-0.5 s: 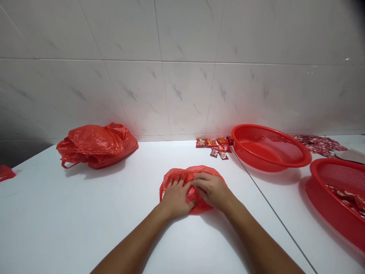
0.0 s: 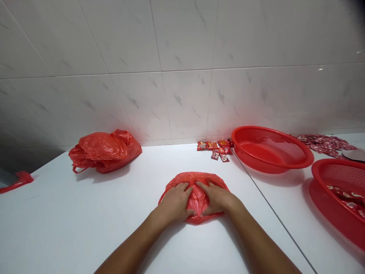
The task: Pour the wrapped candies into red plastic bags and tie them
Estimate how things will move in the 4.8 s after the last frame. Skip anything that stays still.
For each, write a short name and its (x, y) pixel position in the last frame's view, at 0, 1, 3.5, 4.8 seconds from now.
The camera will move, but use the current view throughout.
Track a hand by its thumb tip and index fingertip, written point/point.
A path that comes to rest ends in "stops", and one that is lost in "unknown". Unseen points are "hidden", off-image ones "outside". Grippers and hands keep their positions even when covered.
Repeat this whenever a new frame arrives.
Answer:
red plastic bag: (195, 197) (189, 203) (200, 211) (196, 206)
red plastic colander basket: (343, 196) (343, 196) (344, 179) (217, 160)
batch of wrapped candies: (349, 199) (349, 199) (308, 177) (218, 171)
left hand: (194, 214)/(196, 191) (179, 227)/(187, 195) (175, 187)/(172, 176) (229, 267)/(230, 231)
right hand: (204, 219)/(198, 181) (205, 222)/(192, 182) (338, 223)/(300, 198) (240, 184)/(234, 185)

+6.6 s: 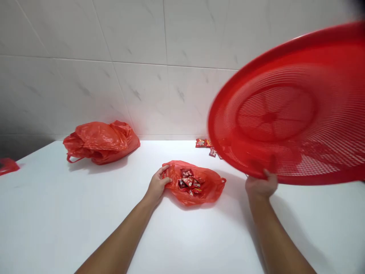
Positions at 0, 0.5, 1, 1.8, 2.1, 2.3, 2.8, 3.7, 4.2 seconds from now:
red plastic bag: (193, 185) (194, 185) (195, 184) (187, 177) (187, 169) (190, 171) (196, 177) (188, 181) (185, 172)
red plastic colander basket: (288, 114) (347, 185) (309, 168) stops
batch of wrapped candies: (190, 182) (190, 182) (190, 182) (185, 174) (188, 173) (190, 173) hidden hidden hidden
left hand: (173, 179)/(171, 165) (176, 173)/(175, 168) (175, 173)/(174, 169) (160, 135)/(157, 133) (169, 131)/(164, 124) (183, 144)/(182, 144) (189, 153)/(187, 161) (194, 147)/(198, 149) (159, 156)/(158, 159)
right hand: (266, 170)/(269, 158) (328, 187)/(325, 192) (295, 168)/(287, 178) (216, 133)/(215, 144) (215, 131)/(216, 130) (190, 161)/(187, 139) (192, 142)/(195, 159) (187, 150)/(190, 152) (203, 159)/(216, 163)

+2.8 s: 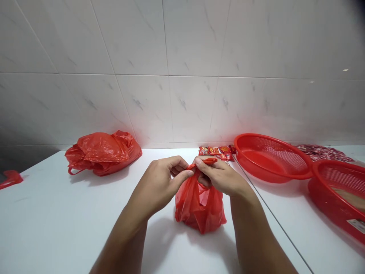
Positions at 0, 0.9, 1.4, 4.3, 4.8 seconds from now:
red plastic bag: (200, 202) (191, 205) (188, 187) hidden hidden
red plastic bag: hidden hidden hidden (116, 128) (174, 172)
red plastic bag: hidden hidden hidden (78, 118) (151, 174)
left hand: (191, 169)/(189, 178) (197, 162)/(202, 164) (161, 169)/(159, 173) (71, 125)/(72, 124) (145, 180)/(141, 177)
right hand: (195, 158)/(199, 176) (189, 166)/(193, 167) (208, 172)/(221, 176) (183, 175)/(183, 172) (189, 167)/(189, 171)

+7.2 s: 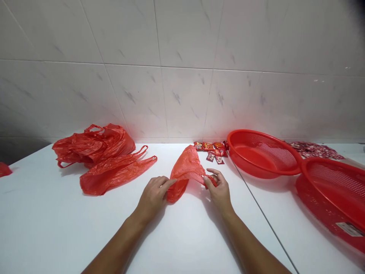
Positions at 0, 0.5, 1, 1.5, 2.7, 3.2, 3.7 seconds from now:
red plastic bag: (186, 172) (185, 170) (186, 184) hidden (192, 201) (190, 200) (188, 201)
left hand: (162, 190)/(175, 182) (160, 184)/(160, 173) (171, 191)/(176, 192) unknown
right hand: (206, 176)/(208, 171) (211, 184)/(206, 180) (204, 193)/(199, 186) (203, 206)/(203, 199) (195, 225)/(194, 182) (192, 222)/(192, 185) (186, 204)/(189, 182)

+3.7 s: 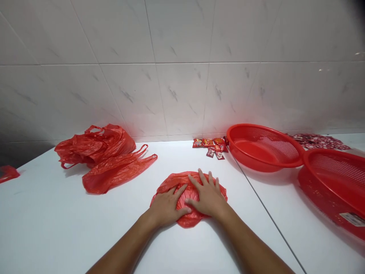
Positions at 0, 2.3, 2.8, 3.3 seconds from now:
red plastic colander basket: (335, 189) (335, 189) (269, 156) (221, 132)
left hand: (189, 209)/(185, 185) (187, 213)/(180, 178) (187, 214)/(180, 180) (181, 212)/(176, 177)

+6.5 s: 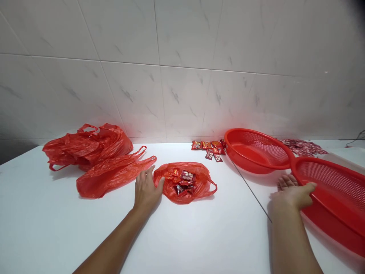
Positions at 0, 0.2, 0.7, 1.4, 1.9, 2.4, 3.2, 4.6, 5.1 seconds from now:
red plastic colander basket: hidden (333, 198) (302, 182) stops
red plastic bag: (184, 183) (184, 183) (183, 182) (184, 172) (185, 176) (189, 168) (191, 188) (193, 186) (193, 182)
batch of wrapped candies: (183, 182) (183, 182) (183, 181) (181, 175) (177, 176) hidden hidden hidden hidden
left hand: (163, 177)/(156, 167) (158, 179)/(153, 169) (152, 175)/(152, 171) (153, 175)/(154, 176) (162, 177)/(157, 177) (168, 141)/(170, 148) (197, 144)/(202, 151) (202, 159)/(197, 163) (197, 156)/(192, 149)

